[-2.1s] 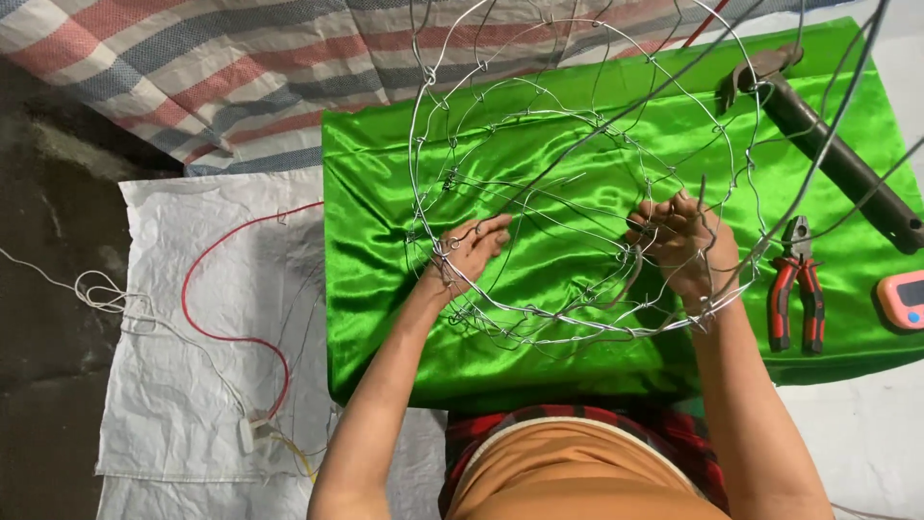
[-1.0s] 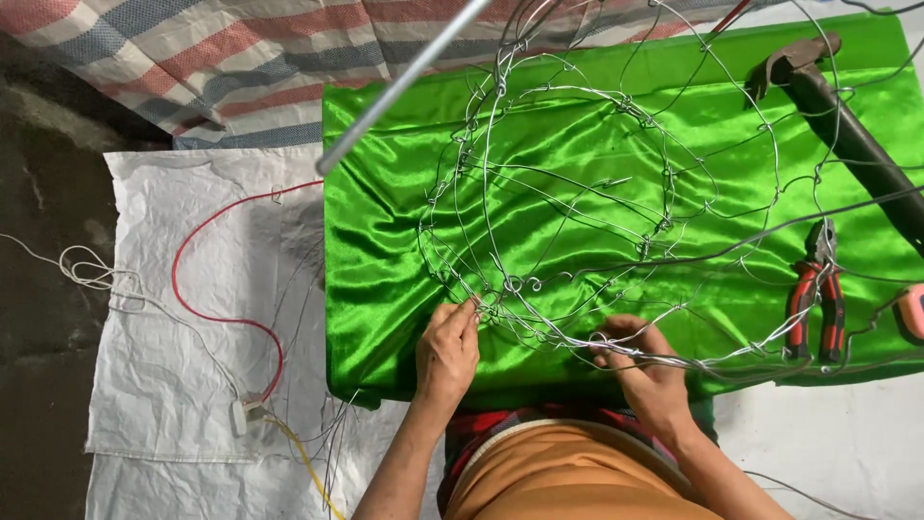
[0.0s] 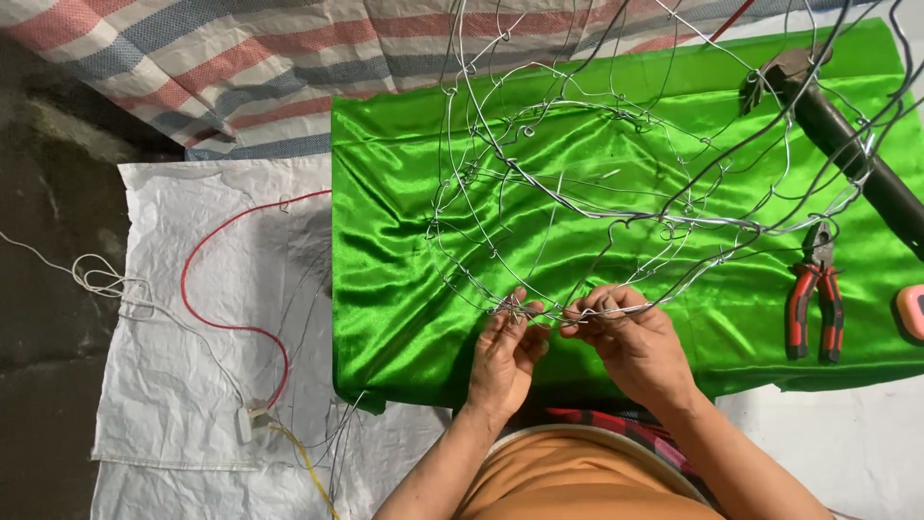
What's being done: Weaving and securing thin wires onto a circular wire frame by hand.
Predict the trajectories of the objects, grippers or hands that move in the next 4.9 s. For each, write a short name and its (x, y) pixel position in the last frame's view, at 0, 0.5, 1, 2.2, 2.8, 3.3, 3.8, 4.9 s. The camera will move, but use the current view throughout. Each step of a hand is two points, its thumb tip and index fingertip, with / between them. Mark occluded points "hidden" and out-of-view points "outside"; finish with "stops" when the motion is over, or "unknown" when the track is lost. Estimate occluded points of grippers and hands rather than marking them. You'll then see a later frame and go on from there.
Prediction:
circular wire basket frame: (614, 166) (613, 166) (612, 176) (622, 194) (607, 173) (610, 185) stops
thin wire strand with curled end: (546, 243) (546, 242) hidden hidden (488, 275) (555, 259) (528, 256) (524, 245)
left hand: (523, 316)/(524, 296) (506, 323)/(507, 317) (494, 321)/(500, 327) (483, 322)/(489, 327) (504, 340)/(513, 342) (489, 328)/(501, 333) (499, 334)/(511, 338) (493, 341)/(478, 329)
right hand: (603, 301)/(589, 303) (600, 301)/(587, 304) (603, 303)/(591, 310) (566, 327)/(556, 310) (564, 295)/(551, 289) (547, 285)/(539, 278) (536, 283)/(519, 282) (529, 286)/(516, 255)

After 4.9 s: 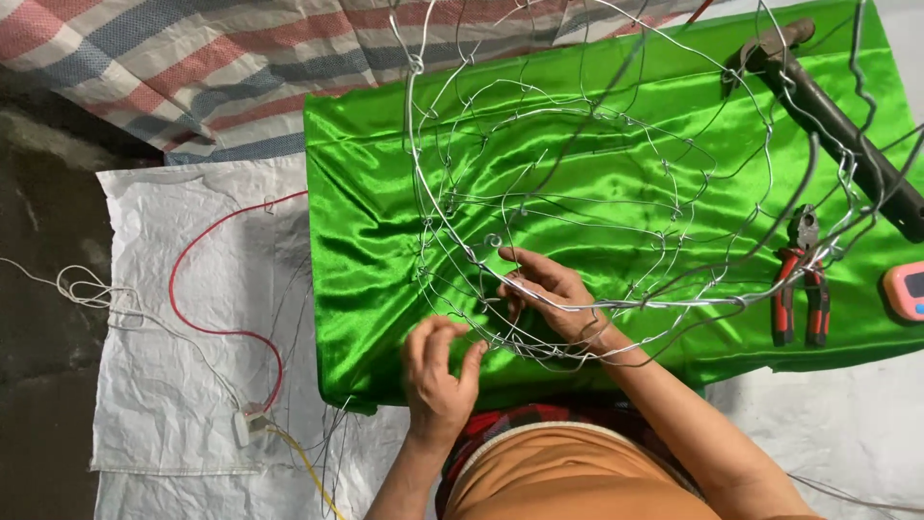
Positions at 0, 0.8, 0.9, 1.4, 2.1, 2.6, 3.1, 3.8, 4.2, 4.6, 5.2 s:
circular wire basket frame: (599, 181) (604, 174) (600, 164) (529, 139) (506, 141) (552, 146) (564, 146) (562, 149) (532, 145) (541, 144) (542, 149)
thin wire strand with curled end: (508, 243) (517, 224) (518, 224) (550, 229) (560, 237) (550, 266) (545, 278) (546, 299) (614, 312) (595, 363) (667, 366)
left hand: (480, 342)/(464, 331) (550, 347)/(546, 331) (547, 333)/(543, 324) (553, 319)/(545, 309) (568, 320)/(548, 322) (600, 331)/(591, 321) (597, 333)/(603, 323) (590, 336)/(608, 326) (616, 337)/(613, 326) (630, 354)/(637, 325) (575, 340)/(583, 326)
right hand: (514, 284)/(501, 252) (523, 251)/(514, 226) (521, 253)/(510, 228) (553, 262)/(543, 244) (554, 314)/(544, 307) (578, 347)/(566, 338) (575, 359)/(567, 351) (578, 365)/(583, 376) (601, 386)/(597, 376) (610, 379)/(620, 365) (634, 359)/(658, 377)

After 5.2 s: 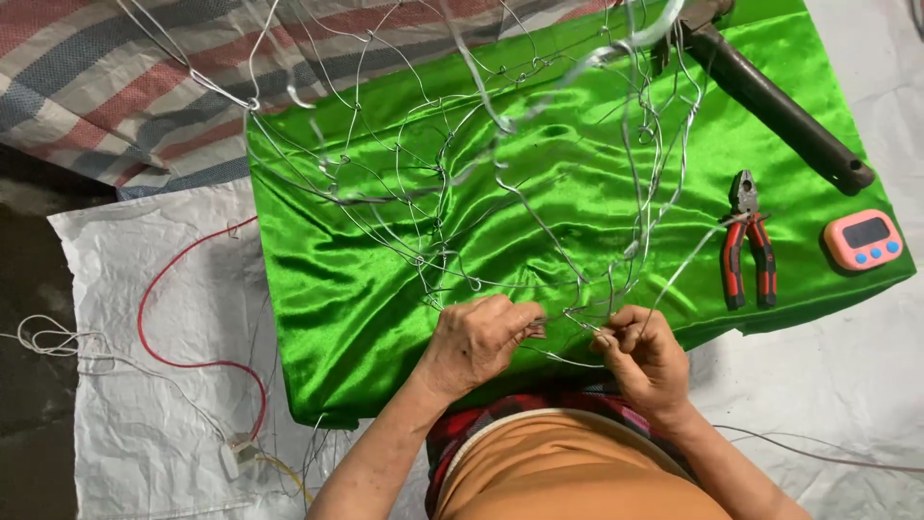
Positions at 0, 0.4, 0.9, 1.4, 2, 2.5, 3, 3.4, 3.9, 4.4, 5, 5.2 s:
circular wire basket frame: (484, 144) (569, 159) (603, 176) (612, 173) (614, 163) (595, 169) (593, 172) (593, 176) stops
thin wire strand with curled end: (628, 344) (598, 386) (476, 423) (475, 407) (462, 414) (477, 425) (455, 411) (456, 411) (459, 411) (461, 359) (456, 360) (453, 364)
left hand: (535, 329)/(542, 315) (544, 321)/(544, 307) (550, 379)/(543, 353) (535, 356)/(536, 346) (521, 366)/(522, 355) (522, 385)/(523, 361) (480, 355)/(492, 335) (504, 356)/(508, 348) (530, 437)/(528, 425) (538, 370)/(508, 364) (514, 360)/(509, 368) (511, 363)/(506, 374)
right hand: (600, 341)/(624, 355) (595, 347)/(604, 361) (552, 361)/(549, 359) (548, 383)/(538, 379) (577, 332)/(546, 306) (547, 343)/(541, 325) (542, 347)/(540, 330) (541, 349)/(539, 331) (538, 350)/(534, 331) (535, 348)/(533, 329) (527, 366)/(517, 336) (539, 347)/(523, 338)

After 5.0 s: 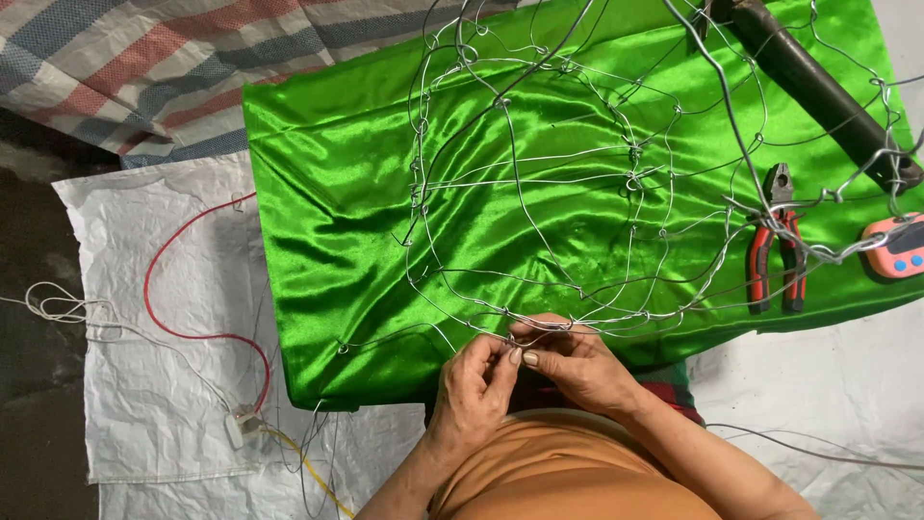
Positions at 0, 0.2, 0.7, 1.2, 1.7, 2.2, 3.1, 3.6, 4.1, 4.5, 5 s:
circular wire basket frame: (606, 166) (605, 167) (618, 164) (605, 166) (569, 158) (572, 160) (574, 168) (571, 171) (577, 163) (587, 163) (556, 166)
thin wire strand with curled end: (455, 351) (452, 355) (451, 356) (520, 389) (490, 390) (502, 401) (499, 405) (502, 379) (513, 401) stops
left hand: (516, 354)/(510, 361) (512, 357)/(506, 368) (510, 358)/(517, 366) (520, 356)/(533, 341) (485, 356)/(473, 344) (500, 364)/(510, 362) (505, 375)/(504, 365) (509, 369)/(505, 354) (509, 355)/(499, 346) (504, 366)/(509, 356) (518, 358)/(515, 378)
right hand: (529, 359)/(520, 328) (542, 341)/(527, 330) (525, 337)/(521, 336) (515, 341)/(511, 340) (519, 338)/(513, 339) (518, 341)/(511, 342) (516, 342)/(508, 344) (512, 339)/(515, 351) (508, 344)/(513, 343) (513, 346)/(518, 345) (517, 349)/(513, 339)

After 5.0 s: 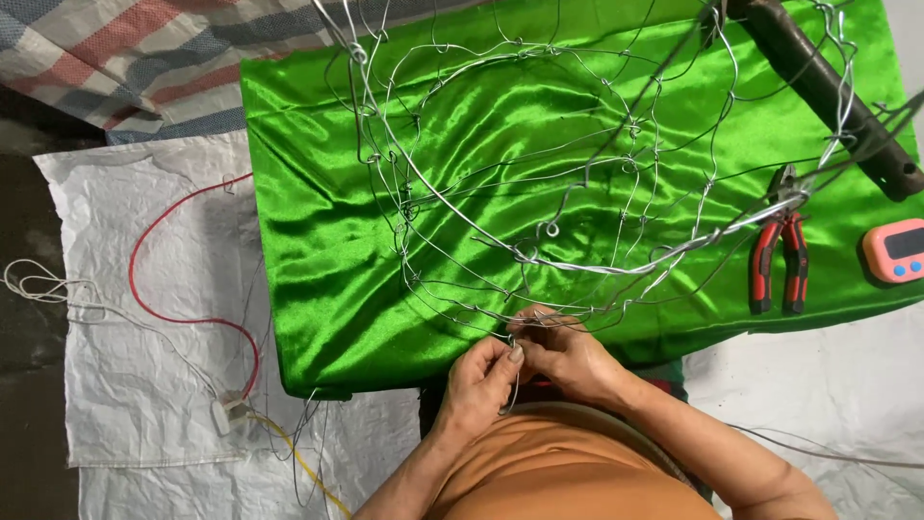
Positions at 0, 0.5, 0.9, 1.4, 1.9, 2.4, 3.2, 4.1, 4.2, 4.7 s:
circular wire basket frame: (563, 159) (595, 160) (581, 161) (582, 160) (567, 171) (560, 170) (577, 161) stops
thin wire strand with curled end: (514, 397) (510, 387) (516, 369) (510, 367) (506, 378) (506, 379) (486, 431) (586, 407) (591, 416) (538, 423)
left hand: (518, 352)/(514, 372) (509, 345)/(509, 359) (514, 345)/(519, 354) (501, 339)/(508, 352) (488, 354)/(488, 368) (463, 328)/(474, 338) (453, 313)/(463, 322) (570, 450)/(580, 426) (566, 447)/(562, 435) (511, 414)/(512, 422)
right hand: (517, 343)/(513, 333) (514, 362)/(509, 333) (524, 366)/(505, 331) (522, 350)/(507, 351) (517, 349)/(507, 357) (514, 348)/(502, 355) (510, 390)/(510, 375) (612, 400)/(603, 384) (609, 407)/(593, 356) (578, 465)/(551, 445)

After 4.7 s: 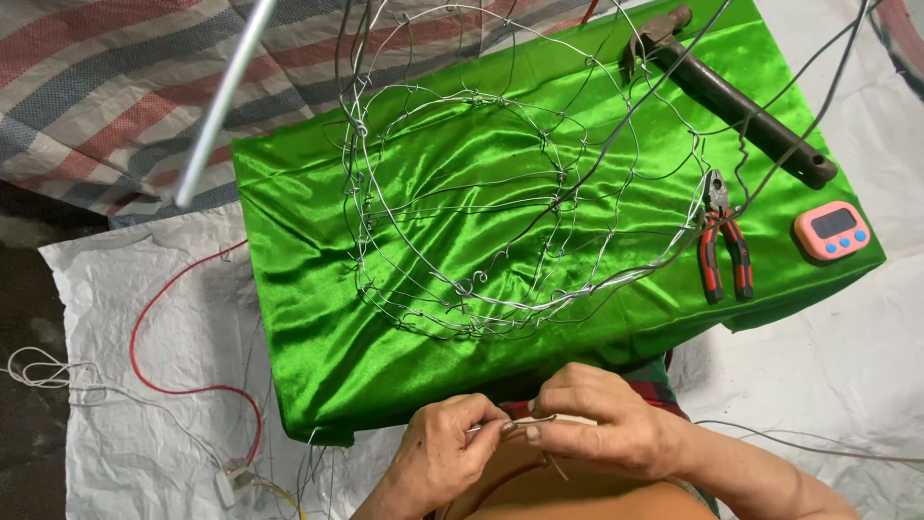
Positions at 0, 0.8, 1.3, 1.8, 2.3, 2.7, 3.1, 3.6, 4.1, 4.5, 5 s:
thin wire strand with curled end: (520, 422) (556, 433) (499, 412) (579, 420) (580, 439) (566, 423) (557, 407) (594, 443) (494, 419) (484, 416) (472, 419)
left hand: (499, 422)/(502, 430) (546, 452)/(541, 443) (577, 442)/(568, 441) (582, 451)/(560, 461) (577, 393)/(592, 386) (583, 426)/(583, 423) (574, 410)/(577, 402) (576, 429)/(583, 425) (535, 432)/(538, 427) (543, 411)/(541, 401) (542, 437)/(522, 428)
right hand: (552, 447)/(526, 432) (557, 439)/(541, 403) (579, 386)/(568, 362) (593, 361)/(581, 353) (580, 376)/(562, 369) (583, 390)/(573, 393) (578, 392)/(560, 390) (620, 346)/(604, 347) (553, 471)/(540, 399) (565, 429)/(532, 433) (574, 441)/(573, 450)

